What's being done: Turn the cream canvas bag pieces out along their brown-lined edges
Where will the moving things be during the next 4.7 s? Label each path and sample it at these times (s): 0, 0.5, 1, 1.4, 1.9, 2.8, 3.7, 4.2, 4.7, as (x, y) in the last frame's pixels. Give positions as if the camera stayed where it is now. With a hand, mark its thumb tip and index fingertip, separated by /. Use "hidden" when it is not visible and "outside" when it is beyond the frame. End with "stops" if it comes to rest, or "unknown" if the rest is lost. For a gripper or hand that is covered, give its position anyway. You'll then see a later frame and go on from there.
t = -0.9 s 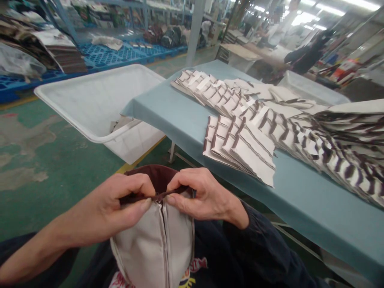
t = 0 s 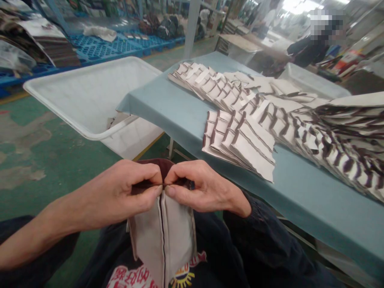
cream canvas bag piece with brown lining: (162, 230) (157, 229) (161, 221) (169, 227) (162, 222) (164, 226) (164, 220) (165, 223) (165, 226)
left hand: (154, 188)/(143, 202) (161, 182)/(136, 202) (120, 176)/(120, 195) (158, 196)/(151, 202) (159, 186)/(153, 204) (160, 196)/(145, 206) unknown
right hand: (161, 194)/(171, 198) (148, 202)/(170, 195) (168, 201)/(189, 191) (152, 224)/(178, 202) (143, 215)/(167, 189) (137, 215)/(167, 197) (156, 178)/(169, 177) (159, 186)/(170, 186) (163, 185)/(167, 188)

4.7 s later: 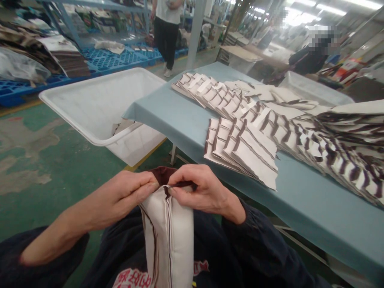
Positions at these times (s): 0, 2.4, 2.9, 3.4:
white paper strip: hidden hidden (197, 54) (166, 106)
right hand: (166, 191)/(171, 194) (186, 92)/(188, 89) (194, 56)/(195, 59) (179, 104)/(183, 109)

